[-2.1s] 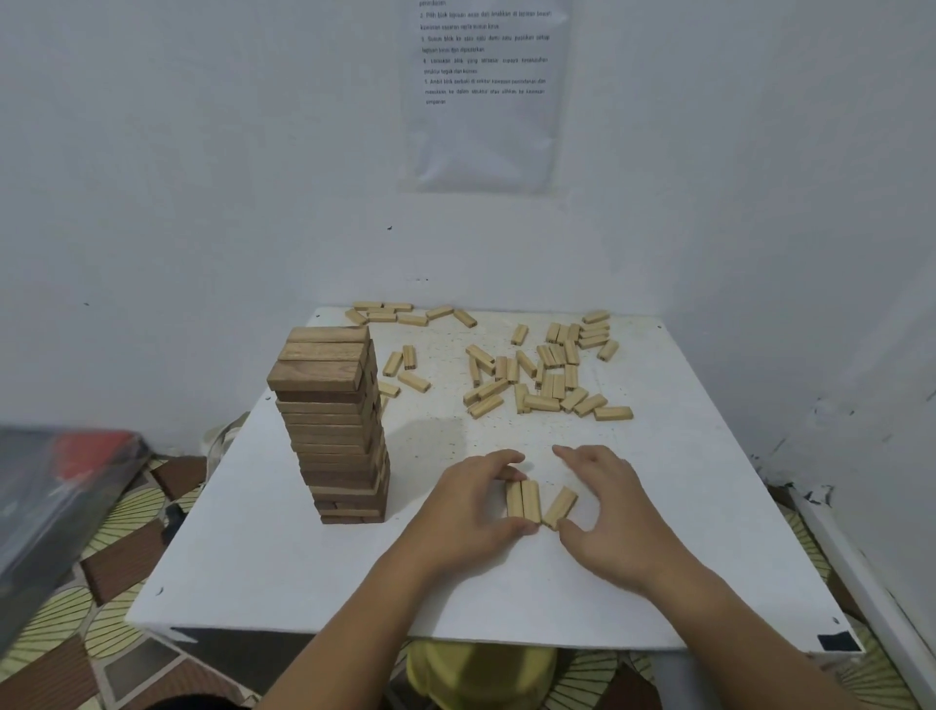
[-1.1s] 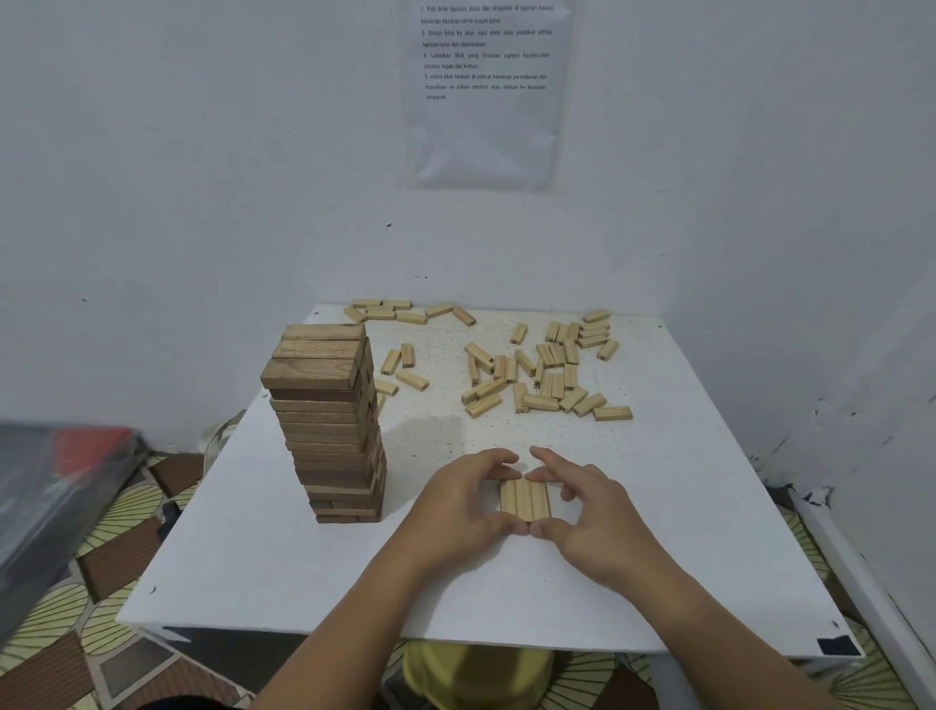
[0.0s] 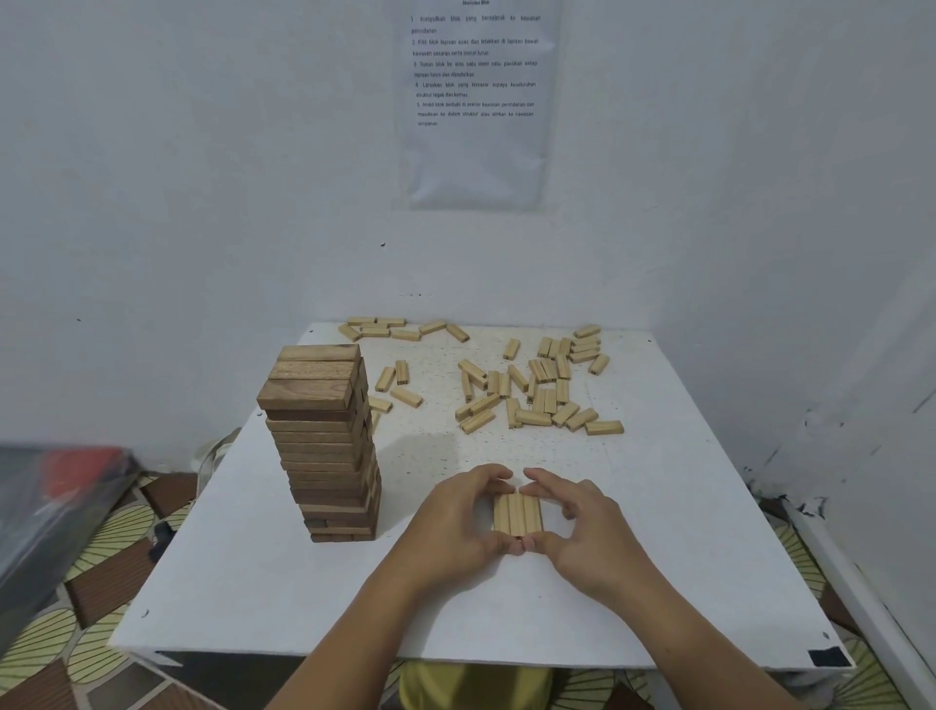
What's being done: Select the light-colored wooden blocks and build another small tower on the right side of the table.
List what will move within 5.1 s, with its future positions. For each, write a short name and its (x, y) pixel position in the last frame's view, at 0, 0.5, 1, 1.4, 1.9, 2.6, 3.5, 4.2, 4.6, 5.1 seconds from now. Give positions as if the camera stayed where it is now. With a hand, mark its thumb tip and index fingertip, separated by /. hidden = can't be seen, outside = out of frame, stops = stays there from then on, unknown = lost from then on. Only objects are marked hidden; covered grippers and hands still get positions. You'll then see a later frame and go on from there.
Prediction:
light wooden block: (582, 419) (582, 419) (585, 416) (597, 454) (618, 567) (613, 577) (608, 569) (610, 569) (607, 571) (618, 606)
light wooden block: (604, 427) (604, 427) (602, 426) (623, 471) (644, 549) (635, 580) (630, 572) (628, 571) (627, 574) (618, 588)
light wooden block: (565, 413) (565, 413) (565, 413) (565, 413) (565, 413) (565, 413) (628, 478) (641, 568) (639, 569) (616, 569)
left hand: (524, 545)/(510, 469) (519, 494)/(507, 452) (556, 425)/(578, 408) (555, 465)/(588, 458) (596, 568)/(612, 563) (639, 601)/(618, 539) (638, 589)/(615, 535) (645, 596)/(621, 526) (586, 548)/(602, 517) (592, 603)/(589, 551)
right hand: (521, 533)/(525, 469) (571, 497)/(568, 453) (596, 438)/(599, 421) (631, 501)/(615, 477) (643, 573)/(637, 530) (648, 578)/(632, 516) (659, 501)/(627, 475) (656, 598)/(643, 557) (593, 586)/(622, 559) (629, 610)/(626, 519)

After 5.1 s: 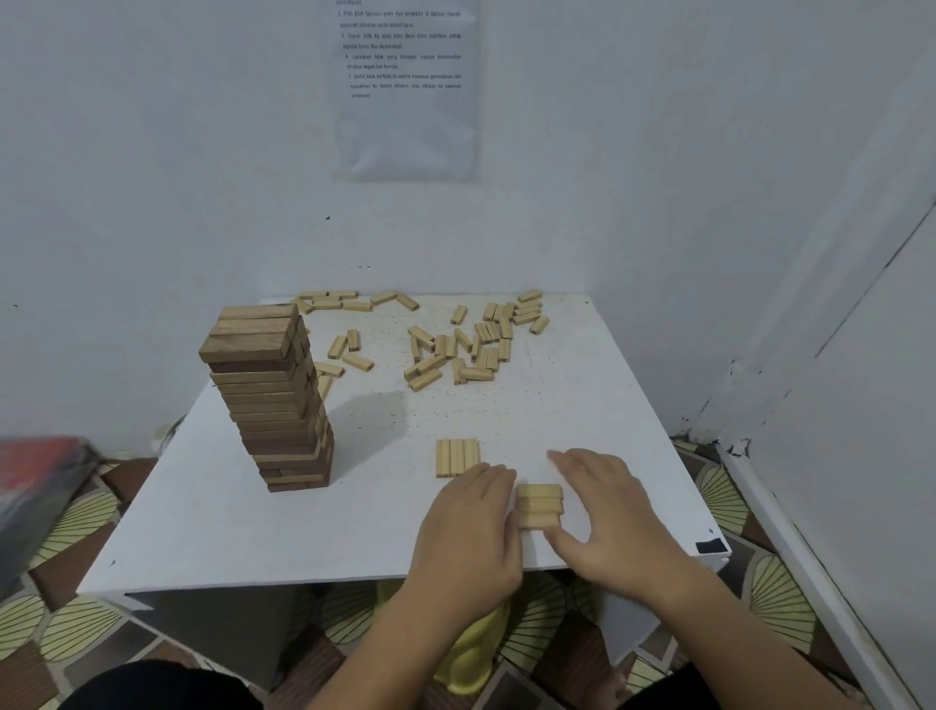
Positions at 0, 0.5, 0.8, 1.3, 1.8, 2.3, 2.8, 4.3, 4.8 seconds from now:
light wooden block: (538, 520) (540, 520) (540, 522) (540, 520) (539, 522) (461, 456) (456, 459) hidden hidden
light wooden block: (538, 505) (538, 505) (538, 507) (540, 505) (539, 507) (459, 444) (456, 449) hidden hidden
light wooden block: (538, 490) (535, 491) (537, 492) (540, 492) (539, 494) (458, 431) (453, 437) hidden hidden
left hand: (516, 519)/(516, 479) (530, 526)/(507, 469) (528, 529)/(506, 473) (530, 519)/(531, 473) (536, 529)/(522, 496) (459, 467)/(455, 409) (453, 465)/(453, 418) unknown
right hand: (548, 522)/(550, 452) (537, 534)/(559, 467) (549, 533)/(565, 462) (553, 529)/(543, 479) (554, 533)/(542, 487) (479, 464)/(469, 437) (470, 467)/(463, 443) unknown

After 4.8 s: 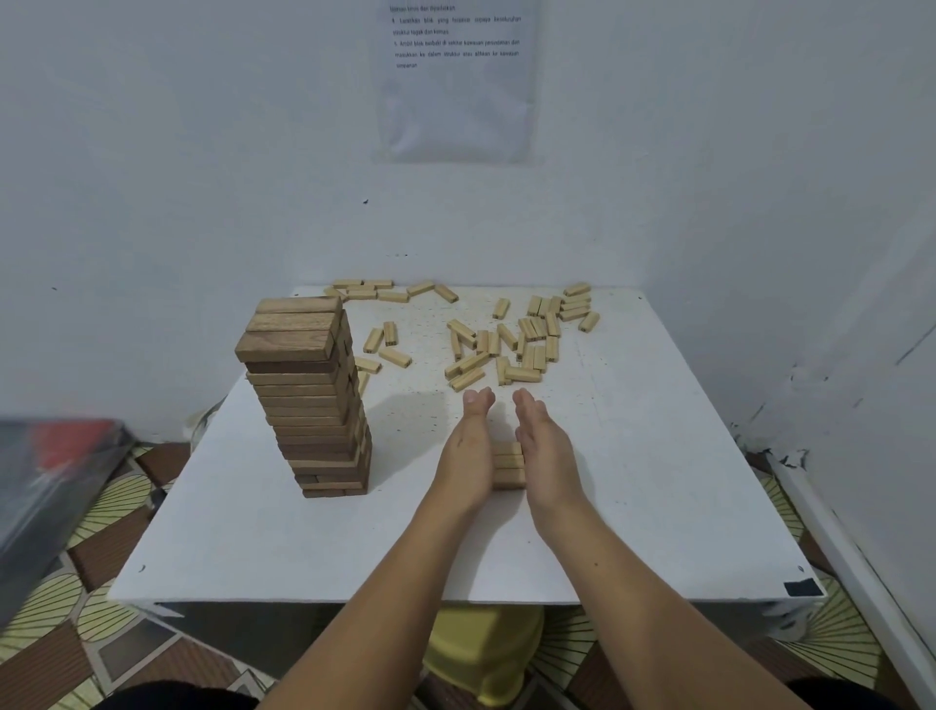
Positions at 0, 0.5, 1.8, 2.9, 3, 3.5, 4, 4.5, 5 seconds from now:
light wooden block: (524, 375) (524, 375) (524, 375) (534, 374) hidden hidden hidden (599, 523) (598, 515)
light wooden block: (540, 359) (540, 359) (540, 359) (548, 362) (562, 373) (609, 433) (634, 509) (617, 524) (618, 516)

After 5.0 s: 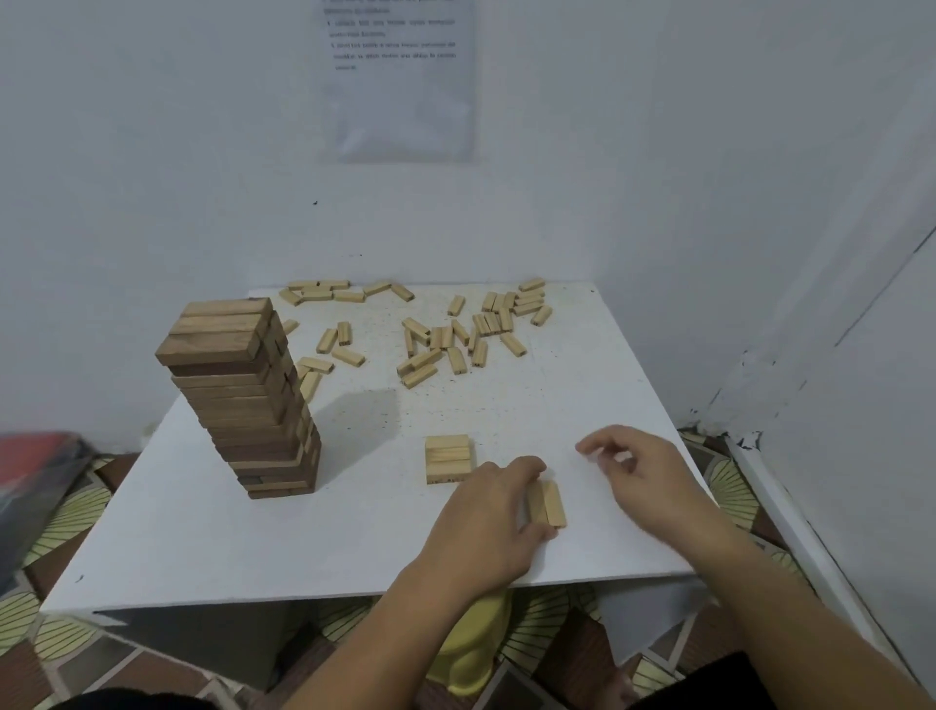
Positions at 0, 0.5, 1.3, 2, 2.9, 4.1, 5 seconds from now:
light wooden block: (537, 504) (535, 495) (534, 498) (534, 498) (529, 514) (477, 560) (474, 557)
light wooden block: (554, 504) (551, 492) (551, 496) (551, 497) (545, 514) (474, 543) (472, 538)
light wooden block: (513, 344) (508, 342) (519, 354) (537, 378) (561, 509) (472, 524) (471, 521)
left hand: (557, 520)/(546, 458) (551, 509)/(544, 442) (553, 516)/(540, 445) (551, 515)/(536, 445) (550, 532)/(534, 470) (445, 550)/(436, 494) (458, 565)/(438, 515)
right hand: (604, 458)/(580, 453) (545, 384)/(503, 345) (560, 404)/(520, 358) (560, 401)/(533, 364) (569, 530)/(547, 482) (484, 573)/(477, 490) (479, 603)/(500, 492)

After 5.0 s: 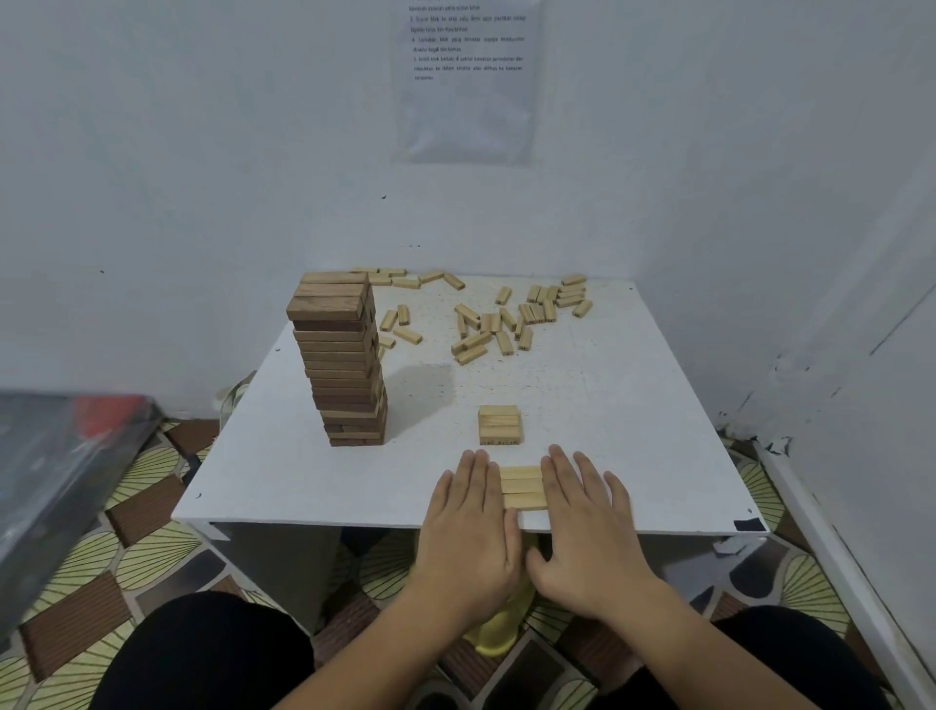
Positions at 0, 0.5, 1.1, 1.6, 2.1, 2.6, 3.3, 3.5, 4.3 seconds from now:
light wooden block: (524, 501) (524, 502) (524, 500) (522, 500) (503, 432) stops
light wooden block: (522, 486) (523, 487) (523, 486) (521, 486) (501, 420) stops
light wooden block: (521, 473) (522, 473) (521, 473) (520, 473) (500, 408) stops
left hand: (510, 506)/(490, 469) (515, 515)/(498, 445) (513, 500)/(507, 469) (521, 508)/(513, 464) (505, 447)/(495, 405) (499, 434)/(494, 397) (510, 433)/(495, 390) (508, 434)/(493, 391) (504, 439)/(487, 412)
right hand: (527, 540)/(546, 451) (548, 509)/(543, 441) (534, 503)/(526, 456) (536, 508)/(528, 469) (519, 446)/(510, 414) (514, 433)/(504, 409) (511, 432)/(502, 406) (504, 432)/(503, 381) (502, 434)/(498, 396)

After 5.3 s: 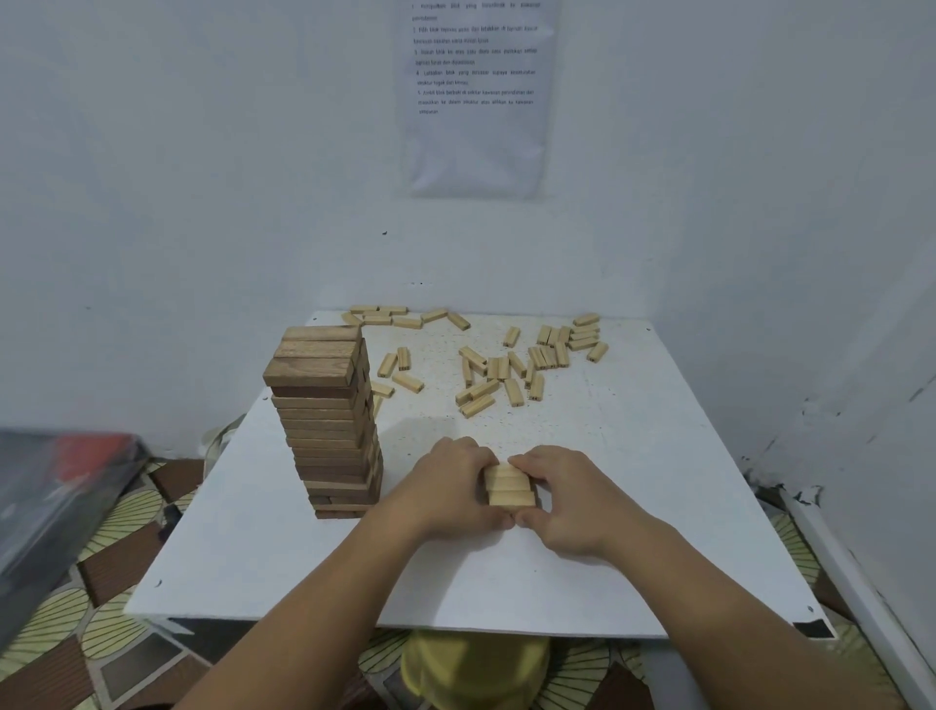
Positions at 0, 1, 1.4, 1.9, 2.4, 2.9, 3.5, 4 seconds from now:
light wooden block: (537, 386) (537, 386) (554, 390) (575, 405) (619, 471) (611, 572) (606, 565) (610, 549)
light wooden block: (529, 375) (529, 375) (536, 379) (543, 384) (609, 469) (596, 569) (585, 563) (593, 549)
left hand: (517, 519)/(496, 479) (518, 385)/(523, 361) (523, 384)/(540, 376) (538, 387)/(539, 370) (613, 468)/(592, 441) (607, 584)/(584, 548) (617, 585)/(595, 524) (619, 569)/(592, 532)
right hand: (513, 511)/(509, 452) (558, 414)/(550, 384) (567, 409)/(553, 397) (577, 421)/(580, 393) (621, 486)/(616, 448) (613, 582)/(598, 526) (661, 498)/(623, 463) (582, 391)/(560, 354)

